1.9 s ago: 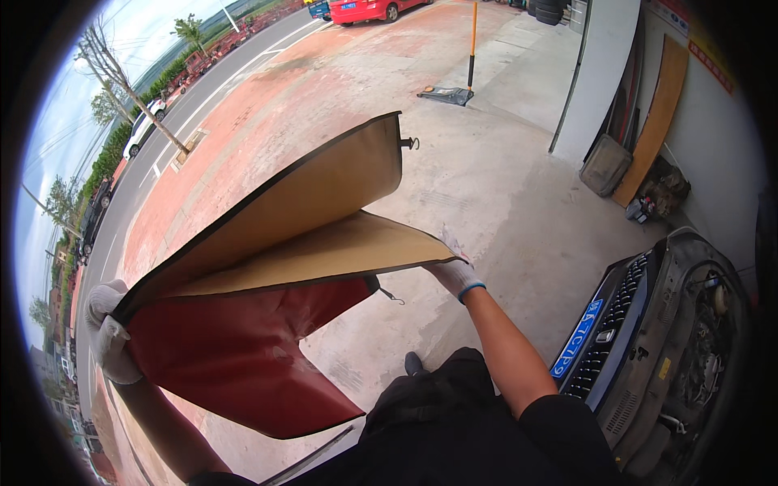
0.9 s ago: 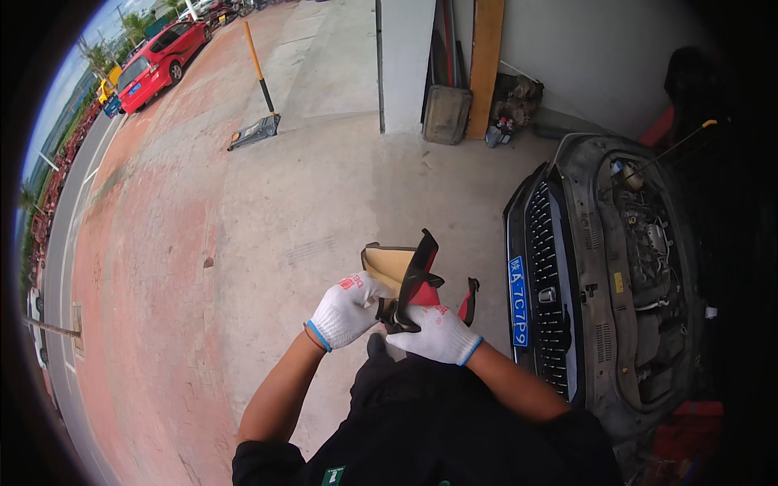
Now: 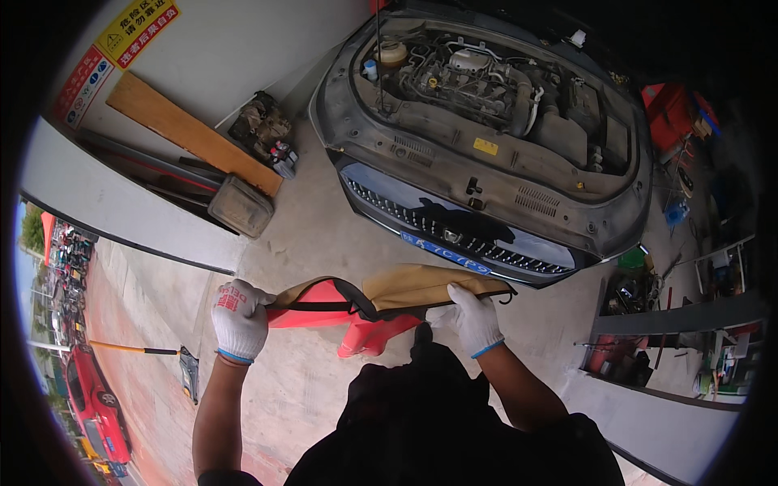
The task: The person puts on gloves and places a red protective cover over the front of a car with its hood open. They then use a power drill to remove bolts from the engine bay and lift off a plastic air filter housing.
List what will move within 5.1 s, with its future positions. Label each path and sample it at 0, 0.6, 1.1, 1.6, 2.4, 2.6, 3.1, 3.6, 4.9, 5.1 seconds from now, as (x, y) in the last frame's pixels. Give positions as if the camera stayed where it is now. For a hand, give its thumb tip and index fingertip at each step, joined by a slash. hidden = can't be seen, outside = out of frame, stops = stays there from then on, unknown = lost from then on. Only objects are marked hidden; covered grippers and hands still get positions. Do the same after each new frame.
red fender cover with tan backing: (371, 304) (399, 232) (392, 247) (406, 265) (439, 254) (487, 241) (538, 213) (559, 216) (463, 194) (450, 161)
left hand: (259, 303)/(270, 302) (312, 226)/(337, 200) (380, 247)/(386, 193) (260, 164)/(263, 157) (216, 155)/(221, 157) (247, 151)/(253, 150) (268, 160)/(260, 156) (258, 173)/(249, 169) (331, 110)/(323, 113) (336, 123)/(327, 126)
right hand: (454, 281)/(442, 281) (480, 210)/(466, 203) (447, 229)/(457, 220) (656, 325)/(652, 313) (671, 361)/(670, 360) (662, 291)/(662, 295) (625, 205)/(627, 211) (639, 206)/(642, 206) (539, 142)/(548, 143) (501, 138)/(518, 138)

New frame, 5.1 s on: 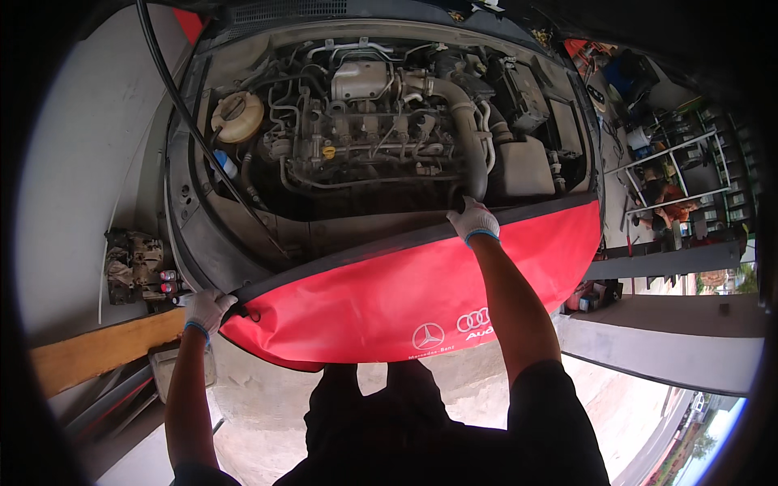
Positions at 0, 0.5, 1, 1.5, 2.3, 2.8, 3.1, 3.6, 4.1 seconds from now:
red fender cover with tan backing: (419, 292) (419, 301) (391, 299) (389, 287) (420, 296) (414, 295) (405, 296) (399, 291) (354, 283)
left hand: (233, 299)/(223, 305) (235, 335)/(225, 338) (211, 267)/(201, 273) (214, 290)/(207, 290) (228, 226)/(238, 218) (251, 201)/(252, 207) (240, 212)/(237, 219) (220, 194)/(221, 196) (202, 335)/(202, 339)
right hand: (456, 209)/(472, 193) (467, 205)/(466, 205) (465, 224)/(467, 212) (254, 320)/(267, 291) (232, 216)/(228, 231) (254, 288)/(260, 282) (231, 231)/(247, 224) (249, 213)/(261, 219) (230, 285)/(242, 274)

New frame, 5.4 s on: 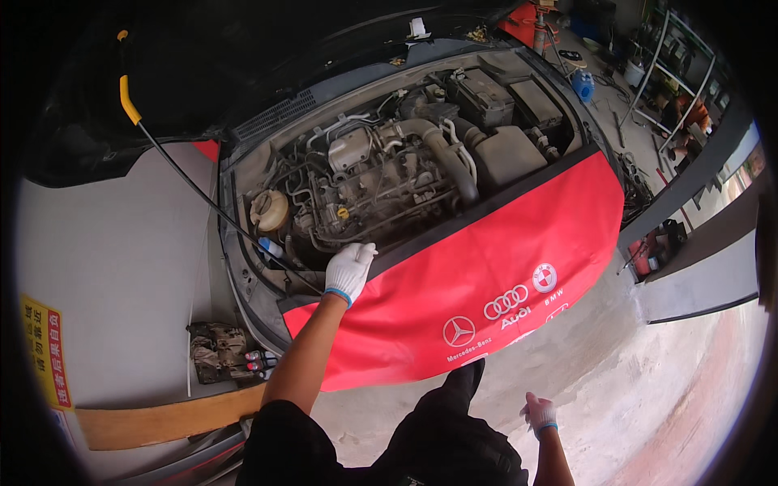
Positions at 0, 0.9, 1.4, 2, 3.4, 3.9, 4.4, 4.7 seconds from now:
left hand: (370, 247)/(370, 257) (363, 173)/(356, 185) (353, 193)/(348, 196) (364, 177)/(350, 182) (365, 179)/(360, 178) (365, 176)/(357, 176) (362, 172)/(353, 174) (353, 178)/(348, 184)
right hand: (529, 394)/(523, 414) (451, 243)/(451, 238) stops

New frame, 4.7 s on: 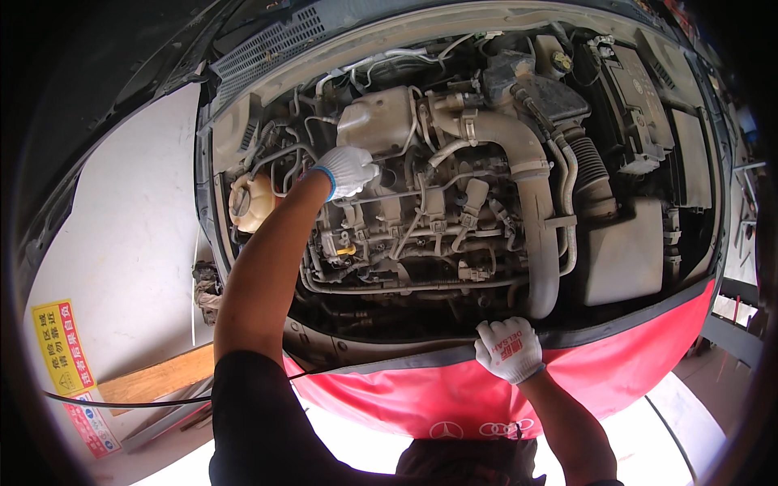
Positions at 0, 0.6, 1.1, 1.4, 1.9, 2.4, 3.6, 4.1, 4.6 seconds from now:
left hand: (376, 171)/(366, 178) (370, 168)/(357, 173) (511, 343)/(514, 318) (562, 367)/(575, 334) (544, 375)/(542, 353) (531, 368)/(540, 341) (728, 153)/(721, 164) (679, 123)/(667, 123) (716, 81)/(718, 87)
right hand: (481, 341)/(489, 331) (477, 341)/(487, 336) (562, 360)/(567, 342) (598, 400)/(608, 379) (653, 335)/(647, 361) (647, 332)/(637, 361) (744, 256)/(744, 266) (743, 200)/(743, 210) unknown

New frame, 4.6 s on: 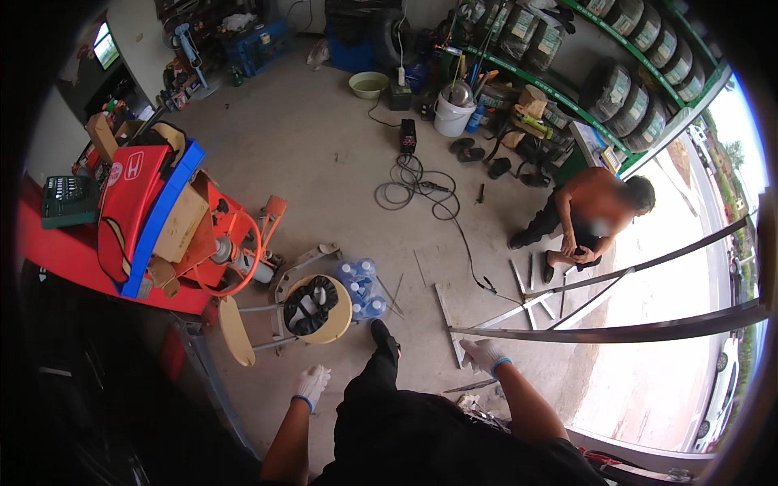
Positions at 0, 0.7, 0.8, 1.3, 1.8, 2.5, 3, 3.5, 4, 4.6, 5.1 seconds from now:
black tool cabinet drawer: hidden (211, 196) (211, 196) (211, 196) (211, 196) (216, 187) (236, 183) (244, 183) (231, 181) stops
small blue and red cordless drill: hidden hidden hidden hidden hidden (223, 199) (223, 199) (245, 183) (227, 120) (230, 114) (234, 111)
long metal screwdriver bit: hidden hidden hidden hidden hidden hidden hidden hidden (240, 135) (240, 165) (241, 189)
left hand: (323, 367)/(332, 375) (330, 285)/(328, 304) (335, 262)/(334, 281) (274, 180)/(278, 186) (239, 186)/(239, 185) (234, 181)/(230, 187) (263, 159)/(261, 161) (272, 159)/(269, 155) (248, 146)/(255, 140) (229, 136)/(231, 130) (244, 186)/(247, 185)
right hand: (466, 343)/(470, 366) (460, 213)/(465, 223) (449, 184)/(454, 192) (345, 112)/(355, 118) (283, 90)/(289, 91) (246, 109)/(252, 104) (238, 147)/(236, 149) (254, 168)/(247, 179) (248, 104)/(249, 116) (247, 116)/(243, 117) (260, 110)/(260, 111)

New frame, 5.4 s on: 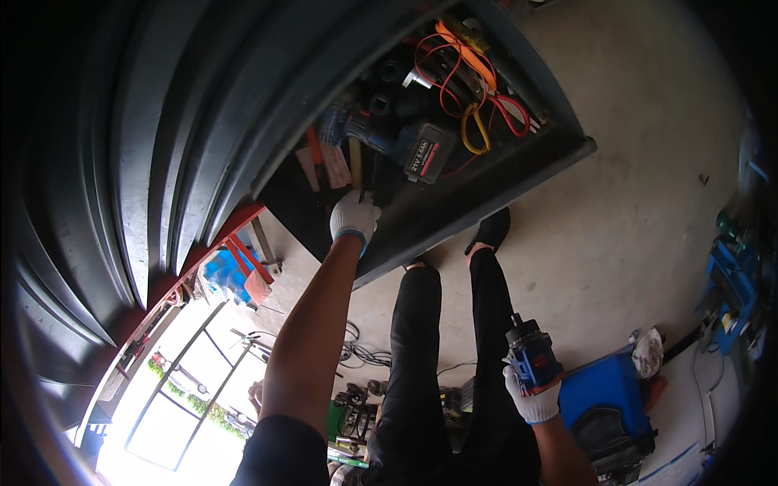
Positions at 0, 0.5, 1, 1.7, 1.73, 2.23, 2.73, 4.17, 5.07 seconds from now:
black tool cabinet drawer: (425, 146) (425, 146) (425, 146) (425, 146) (425, 146) (497, 217) hidden hidden hidden
small blue and red cordless drill: (531, 356) (570, 330) (598, 306) (574, 255) (567, 246) (550, 226) (625, 390) (676, 245) (539, 316)
long metal screwdriver bit: (362, 194) hidden hidden (419, 136) (417, 148) (400, 446) hidden hidden outside
left hand: (372, 201)/(378, 197) (407, 69)/(402, 63) (399, 65)/(395, 65) (421, 175)/(427, 186) (420, 189)/(430, 207) (405, 479)/(428, 457) unknown
right hand: (503, 375)/(510, 358) (527, 350)/(534, 338) (548, 327)/(554, 322) (543, 257)/(545, 248) (540, 246)/(541, 234) (533, 216)/(530, 210) (613, 375)/(622, 365) (654, 270)/(654, 250) (557, 394)/(556, 359)

